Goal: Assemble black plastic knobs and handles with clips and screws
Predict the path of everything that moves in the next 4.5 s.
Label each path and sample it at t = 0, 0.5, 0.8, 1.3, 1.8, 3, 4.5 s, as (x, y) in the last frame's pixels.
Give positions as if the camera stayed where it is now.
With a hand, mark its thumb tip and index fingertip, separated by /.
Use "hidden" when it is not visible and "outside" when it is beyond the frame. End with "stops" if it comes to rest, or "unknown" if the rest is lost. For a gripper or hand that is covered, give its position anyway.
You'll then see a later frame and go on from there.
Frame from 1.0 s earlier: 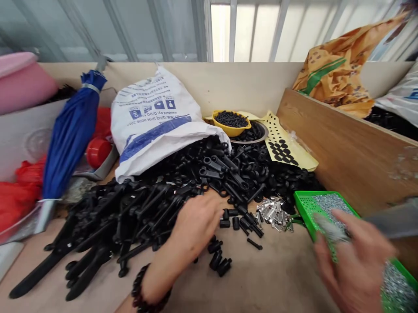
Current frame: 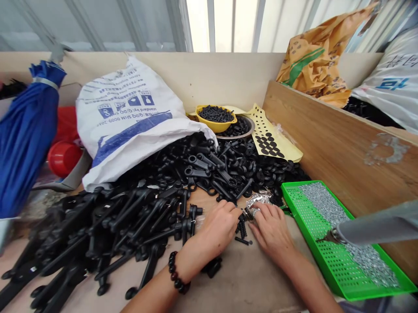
small metal clip: hidden hidden (257, 216) (255, 224) (262, 216) (267, 216) (269, 215)
left hand: (237, 218)/(239, 221) (250, 215)/(251, 220) (251, 215)/(251, 224) (257, 220)/(255, 221) (247, 201)/(247, 203) (252, 196)/(249, 198) (239, 195)/(244, 190)
right hand: (253, 220)/(251, 219) (258, 218)/(255, 219) (261, 221)/(257, 223) (258, 231)/(253, 230) (268, 219)/(268, 230) (272, 219)/(272, 230) (274, 217)/(272, 231)

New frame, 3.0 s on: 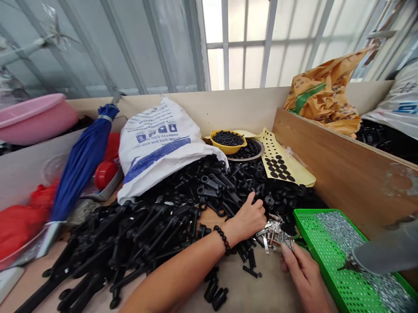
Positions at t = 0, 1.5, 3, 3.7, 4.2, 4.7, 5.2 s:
small metal clip: (277, 244) (279, 243) (274, 234) (285, 221) (257, 199) (266, 198) (259, 208)
left hand: (262, 220)/(259, 222) (248, 218)/(253, 213) (242, 231)/(243, 232) (253, 239)/(256, 240) (250, 230)/(252, 232) stops
right hand: (282, 248)/(283, 261) (284, 246)/(283, 262) (279, 235)/(268, 237) (290, 221)/(284, 213) (262, 198)/(258, 201) (271, 196)/(266, 202) (267, 207)/(262, 211)

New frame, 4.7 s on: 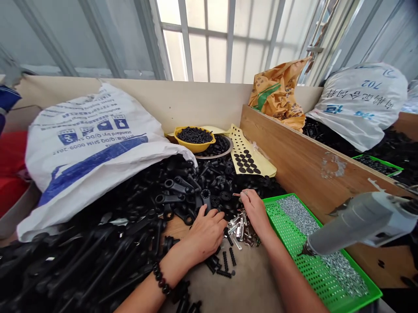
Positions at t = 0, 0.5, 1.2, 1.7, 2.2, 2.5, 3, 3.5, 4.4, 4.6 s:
small metal clip: (236, 195) (230, 205) (234, 207) (243, 214) (237, 225) (246, 223) (252, 254) (254, 261) (250, 273) hidden
round black knob disc: hidden hidden hidden hidden (230, 263) (237, 265) (242, 264) (239, 264) (241, 277) (238, 281)
left hand: (222, 230)/(224, 231) (221, 230)/(224, 234) (220, 230)/(224, 233) (221, 229)/(226, 230) (227, 267)/(236, 250) (241, 263)/(243, 256) (241, 255)/(245, 250) (244, 278)/(245, 252) (233, 290)/(251, 256) (232, 293)/(245, 260)
right hand: (241, 192)/(237, 198) (237, 203)/(233, 208) (241, 206)/(236, 209) (249, 212)/(242, 210) (244, 223)/(237, 230) (256, 224)/(245, 220) (262, 257)/(260, 271) (265, 267)/(259, 274) (264, 275)/(259, 292) (257, 278)/(252, 295)

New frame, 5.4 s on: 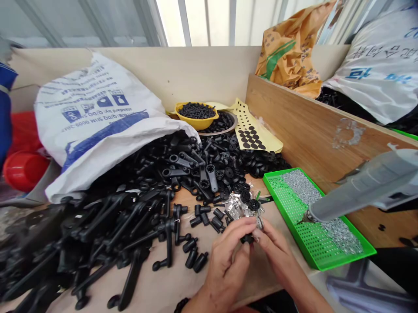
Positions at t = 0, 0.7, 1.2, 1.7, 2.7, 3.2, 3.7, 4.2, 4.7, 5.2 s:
round black knob disc: (248, 237) (246, 231) (248, 235) (250, 240) (254, 245) (257, 249) (258, 254) stops
left hand: (245, 246)/(261, 230) (253, 235)/(250, 226) (252, 241)/(250, 228) (253, 242)/(251, 235) (259, 245)/(255, 241) (260, 249)/(258, 240) (262, 256)/(259, 246) (265, 254)/(262, 245) (264, 253)/(262, 244) (263, 258)/(266, 247)
right hand: (254, 230)/(243, 229) (260, 235)/(255, 240) (258, 242)/(253, 249) (261, 244)/(251, 247) (265, 246)/(262, 257) (266, 252)/(263, 260) (269, 257)/(265, 267) (265, 248)/(263, 260) (267, 249)/(261, 258) (269, 253)/(264, 260)

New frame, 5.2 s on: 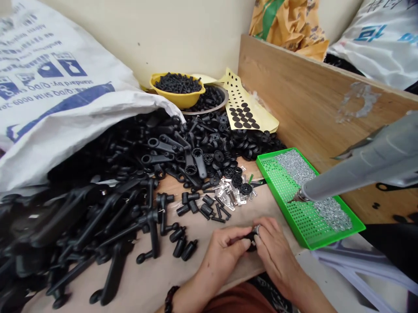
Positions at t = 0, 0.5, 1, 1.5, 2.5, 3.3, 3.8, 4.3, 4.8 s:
round black knob disc: (251, 239) (254, 239) (252, 238) (252, 238) (251, 237) (252, 240) (251, 236) (253, 234) (249, 230)
left hand: (254, 243)/(257, 232) (255, 241)/(259, 231) (256, 239)/(261, 230) (258, 234)/(259, 227) (257, 235)/(259, 230) (255, 237)/(260, 232) (260, 238)/(257, 229) (254, 233)/(256, 226) (249, 236)/(251, 226)
right hand: (261, 237)/(255, 244) (260, 236)/(256, 245) (260, 234)/(255, 243) (258, 228)/(255, 240) (258, 232)/(254, 241) (257, 234)/(252, 240) (261, 232)/(256, 235) (260, 236)/(259, 242) (256, 238)/(256, 243)

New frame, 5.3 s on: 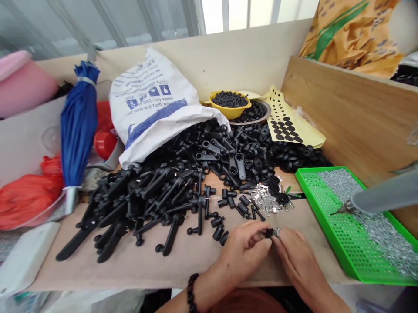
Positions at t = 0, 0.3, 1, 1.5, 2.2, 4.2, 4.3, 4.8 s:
small metal clip: hidden (268, 232) (277, 237) hidden hidden hidden hidden hidden
round black knob disc: (269, 233) (275, 236) (285, 245) (287, 246) (289, 246) (281, 235) (280, 236) (287, 234)
short black cylindrical stem: (225, 237) (228, 236) (270, 239) (276, 241) (280, 244) (268, 228) (268, 229) (274, 229)
left hand: (266, 240)/(270, 227) (225, 240)/(228, 235) (270, 238)/(276, 242) (279, 241)/(288, 247) (275, 245)/(287, 247) (278, 235)/(276, 225) (273, 234)/(278, 230) (275, 232)/(281, 232)
right hand: (275, 240)/(278, 252) (280, 238)/(282, 252) (292, 246)/(295, 261) (294, 247)/(292, 260) (292, 243)/(286, 258) (274, 234)/(265, 231) (282, 234)/(271, 236) (288, 229)/(273, 238)

